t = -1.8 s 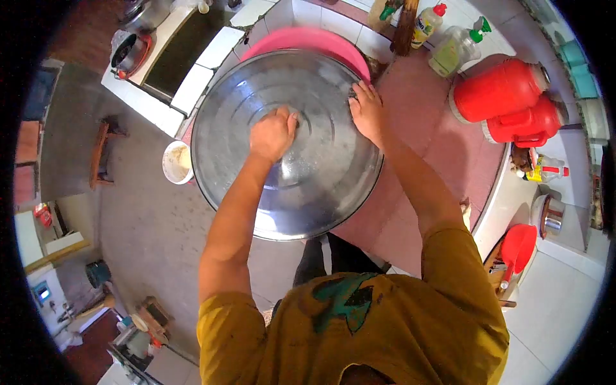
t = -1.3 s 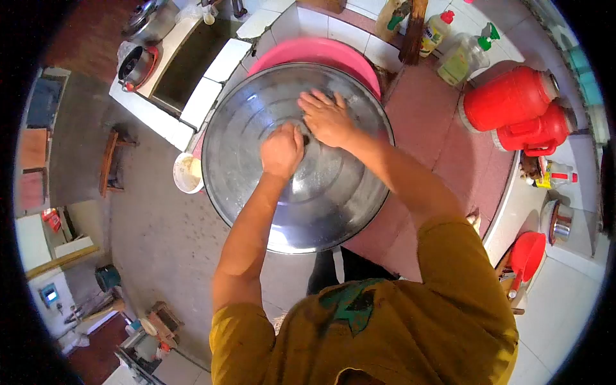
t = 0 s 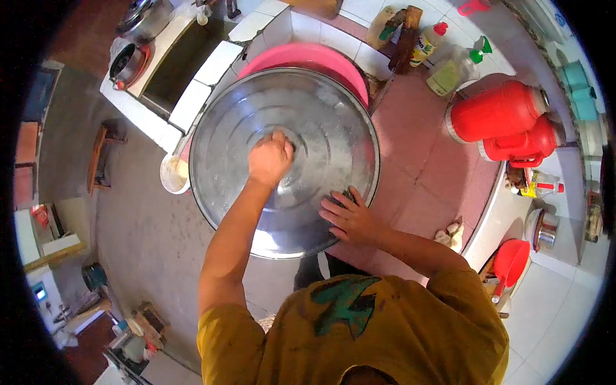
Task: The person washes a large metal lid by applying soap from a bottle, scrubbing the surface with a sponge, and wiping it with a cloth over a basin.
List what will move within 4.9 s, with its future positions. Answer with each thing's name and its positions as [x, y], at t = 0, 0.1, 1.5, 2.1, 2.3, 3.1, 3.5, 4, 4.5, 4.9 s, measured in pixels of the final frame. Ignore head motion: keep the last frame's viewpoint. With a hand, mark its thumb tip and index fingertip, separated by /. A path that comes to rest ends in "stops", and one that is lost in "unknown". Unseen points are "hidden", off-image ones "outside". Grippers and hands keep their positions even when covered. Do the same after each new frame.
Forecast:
steel wool scrubber: [337, 206] [342, 198] [360, 122] [355, 109] [343, 191] [311, 120] [295, 159] [312, 176] [314, 164] [325, 94]
left hand: [286, 142]/[279, 143] [286, 141]/[280, 144] [285, 158]/[252, 142] [285, 158]/[253, 142] [286, 158]/[253, 143] [274, 156]/[251, 144] [273, 155]/[250, 143] [275, 154]/[247, 144] [285, 155]/[249, 142] [286, 158]/[251, 143]
right hand: [337, 220]/[323, 203] [340, 208]/[329, 191] [350, 128]/[362, 112] [344, 119]/[355, 101] [337, 201]/[331, 182] [313, 134]/[304, 121] [305, 171]/[293, 163] [322, 189]/[309, 181] [315, 181]/[305, 167] [324, 106]/[322, 93]

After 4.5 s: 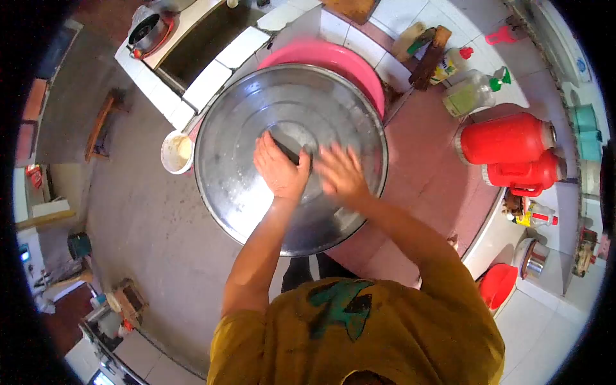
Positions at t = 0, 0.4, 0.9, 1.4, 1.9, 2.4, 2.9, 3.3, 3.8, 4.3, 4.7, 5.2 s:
large round steel lid with black handle: [290, 155] [295, 154] [295, 153] [293, 151] [292, 151] [301, 164] [295, 157] [295, 155] [297, 156] [293, 154] [288, 157] [285, 158]
steel wool scrubber: [326, 164] [347, 96] [368, 111] [355, 102] [372, 128] [379, 173] [367, 208] [365, 124] [358, 108] [344, 97] [312, 128] [312, 149]
left hand: [299, 150]/[266, 131] [300, 153]/[268, 132] [300, 152]/[268, 131] [300, 152]/[269, 130] [300, 154]/[268, 131] [300, 171]/[280, 139] [286, 165]/[276, 130] [287, 161]/[276, 130] stops
right hand: [324, 180]/[318, 165] [344, 108]/[344, 95] [368, 111]/[374, 108] [351, 94]/[357, 95] [366, 132]/[373, 119] [376, 183]/[381, 165] [361, 216]/[374, 198] [356, 128]/[366, 113] [353, 117]/[358, 99] [341, 108]/[339, 91] [308, 143]/[299, 125] [307, 162]/[300, 143]

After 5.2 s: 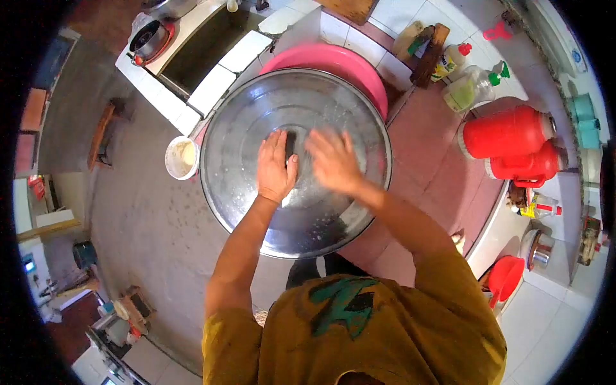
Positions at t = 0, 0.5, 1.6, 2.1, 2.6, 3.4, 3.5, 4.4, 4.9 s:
large round steel lid with black handle: [295, 159] [293, 158] [292, 163] [289, 163] [281, 165] [287, 163] [287, 162] [277, 171] [277, 174]
steel wool scrubber: [320, 149] [350, 171] [354, 146] [277, 120] [267, 142] [323, 141] [309, 111] [352, 169] [354, 180]
left hand: [295, 157]/[284, 132] [299, 160]/[283, 131] [285, 164]/[292, 144] [282, 163]/[270, 136] [288, 167]/[248, 132] [293, 167]/[281, 141] [294, 167]/[281, 140] [294, 168]/[274, 136] [296, 168]/[275, 138]
right hand: [316, 162]/[308, 144] [348, 187]/[339, 167] [349, 159]/[344, 140] [282, 125]/[270, 122] [276, 151]/[270, 154] [323, 153]/[312, 139] [303, 121]/[294, 108] [352, 173]/[347, 154] [355, 177]/[350, 158]

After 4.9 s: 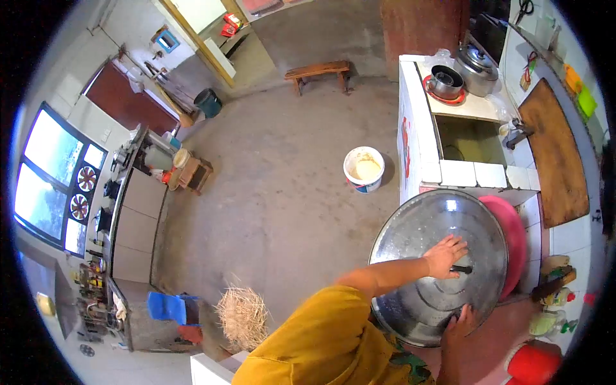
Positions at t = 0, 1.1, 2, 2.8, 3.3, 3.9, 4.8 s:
large round steel lid with black handle: [443, 268] [453, 274] [455, 275] [457, 274] [460, 275] [464, 275] [463, 270]
steel wool scrubber: [458, 315] [444, 287] [468, 275] [482, 280] [497, 298] [508, 270] [479, 312]
left hand: [455, 277]/[465, 250] [457, 268]/[466, 251] [461, 258]/[467, 248] [457, 275]/[468, 253] [457, 269]/[470, 256] stops
right hand: [460, 314]/[471, 301] [430, 289]/[442, 277] [455, 275]/[463, 267] [470, 281]/[482, 272] [492, 295]/[502, 294] [504, 268]/[510, 262] [470, 316]/[482, 306]

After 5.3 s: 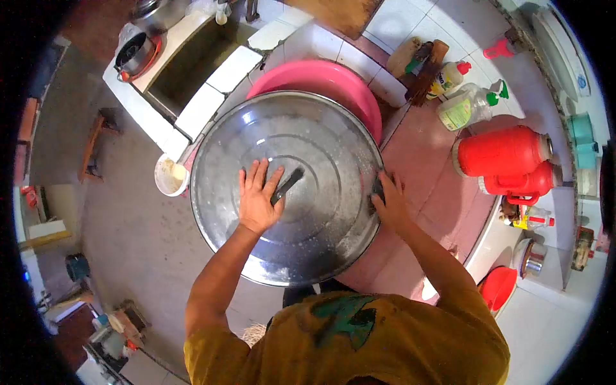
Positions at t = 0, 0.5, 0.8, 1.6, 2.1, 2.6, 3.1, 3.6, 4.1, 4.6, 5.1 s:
large round steel lid with black handle: [288, 187] [296, 194] [293, 202] [287, 195] [287, 193] [287, 193] [288, 192] [290, 192] [286, 194] [284, 195] [282, 202]
steel wool scrubber: [379, 189] [364, 140] [382, 194] [376, 185] [376, 179] [351, 138] [334, 122] [336, 122] [324, 117] [341, 140] [349, 151]
left hand: [279, 193]/[280, 167] [286, 202]/[295, 176] [279, 202]/[295, 181] [276, 186]/[274, 166] [272, 184]/[273, 162] [264, 189]/[270, 163] [267, 186]/[271, 164] [268, 184]/[272, 163] [266, 185]/[269, 163] [268, 184]/[270, 165] [269, 195]/[277, 178]
right hand: [375, 195]/[381, 173] [356, 141]/[360, 128] [378, 202]/[384, 183] [370, 193]/[374, 173] [372, 185]/[374, 167] [345, 143]/[346, 126] [324, 126]/[327, 110] [329, 131]/[333, 114] [318, 124]/[325, 107] [332, 149]/[337, 126] [339, 155]/[344, 136]

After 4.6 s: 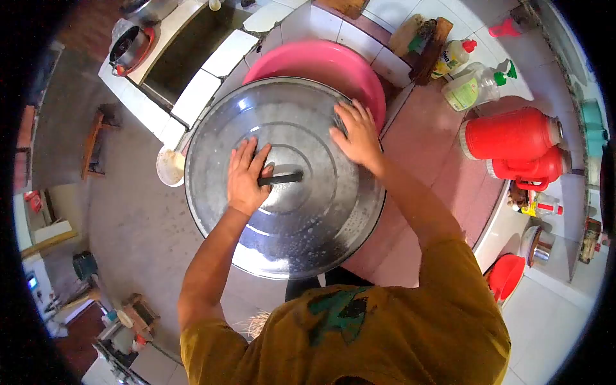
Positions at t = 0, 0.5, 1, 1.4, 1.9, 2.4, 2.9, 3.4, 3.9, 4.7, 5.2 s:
large round steel lid with black handle: [284, 178] [282, 185] [289, 200] [287, 183] [284, 179] [286, 178] [288, 179] [286, 175] [275, 179] [254, 193] [264, 191]
steel wool scrubber: [343, 119] [352, 131] [370, 149] [375, 199] [378, 182] [378, 166] [357, 123] [325, 94] [359, 151] hidden hidden
left hand: [267, 168]/[269, 147] [268, 178]/[276, 161] [298, 203]/[301, 198] [279, 184]/[287, 176] [294, 189]/[256, 162] [294, 188]/[256, 160] [295, 188]/[258, 160] [295, 186]/[258, 158] [295, 187]/[256, 160] [270, 186]/[244, 166] [300, 187]/[254, 154]
right hand: [334, 129]/[339, 105] [342, 135]/[346, 115] [365, 157]/[370, 139] [369, 207]/[382, 184] [374, 191]/[381, 167] [372, 171]/[378, 149] [349, 125]/[356, 110] [315, 101]/[320, 87] [356, 154]/[360, 132] [275, 160]/[262, 149] [297, 181]/[289, 164]

